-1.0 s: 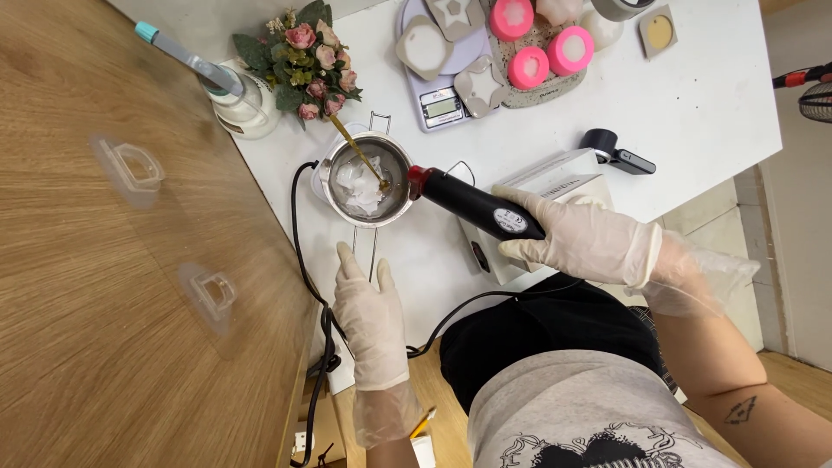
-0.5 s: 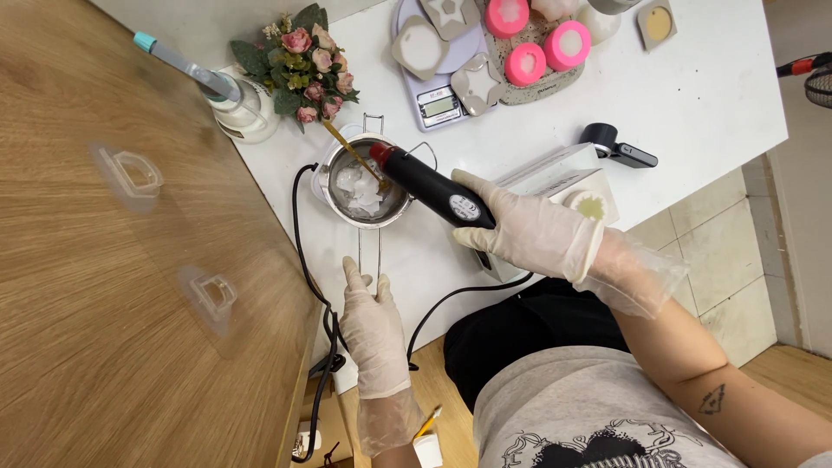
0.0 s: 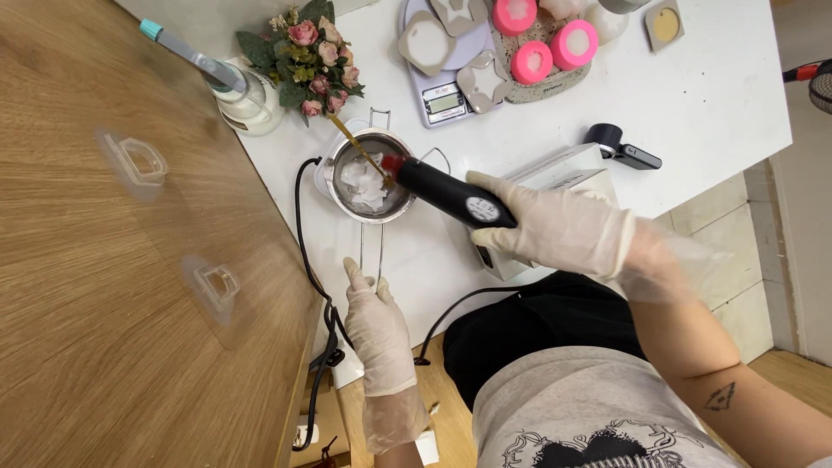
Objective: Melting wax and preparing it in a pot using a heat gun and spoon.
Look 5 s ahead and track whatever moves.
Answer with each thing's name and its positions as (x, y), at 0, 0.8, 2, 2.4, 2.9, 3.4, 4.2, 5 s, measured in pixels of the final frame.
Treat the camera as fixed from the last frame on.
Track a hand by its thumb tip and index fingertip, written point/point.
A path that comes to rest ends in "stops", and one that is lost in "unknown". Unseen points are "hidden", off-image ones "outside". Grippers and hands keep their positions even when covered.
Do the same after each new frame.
black heat gun with red nozzle: (450, 194) (478, 237) (465, 229) (469, 231) (455, 251) (433, 271) (439, 261) (440, 248)
left hand: (383, 284)/(346, 260) (385, 283)/(343, 260) (402, 271)/(389, 261) (405, 271)/(390, 262) (409, 269)/(402, 265) (419, 261)/(431, 281) (424, 260)/(430, 270) (382, 287)/(375, 304)
right hand: (472, 239)/(472, 169) (503, 289)/(495, 215) (487, 278)/(489, 208) (488, 280)/(490, 211) (477, 301)/(480, 224) (462, 325)/(461, 241) (468, 313)/(467, 230) (466, 295)/(450, 214)

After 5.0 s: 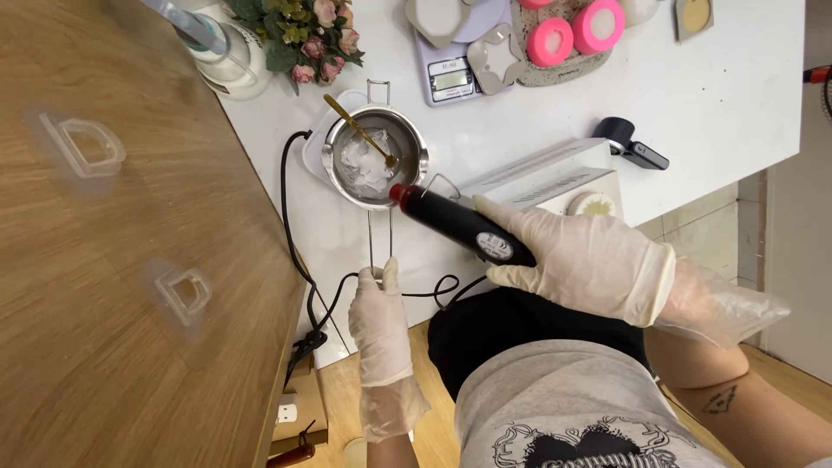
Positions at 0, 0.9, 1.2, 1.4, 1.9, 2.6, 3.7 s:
black heat gun with red nozzle: (463, 226) (416, 233) (411, 234) (411, 234) (416, 240) (476, 226) (490, 203)
steel melting pot with wire handle: (376, 157) (379, 160) (377, 160) (377, 161) (379, 159) (388, 165) (394, 152)
left hand: (393, 262)/(384, 278) (396, 266)/(373, 266) (396, 265)/(375, 265) (399, 265)/(378, 265) (400, 263)/(378, 263) (404, 265)/(382, 266) (406, 253)/(395, 273)
right hand: (488, 277)/(475, 191) (445, 291)/(431, 195) (440, 291)/(426, 195) (439, 292)/(425, 195) (447, 297)/(435, 200) (511, 278)/(485, 190) (532, 249)/(502, 178)

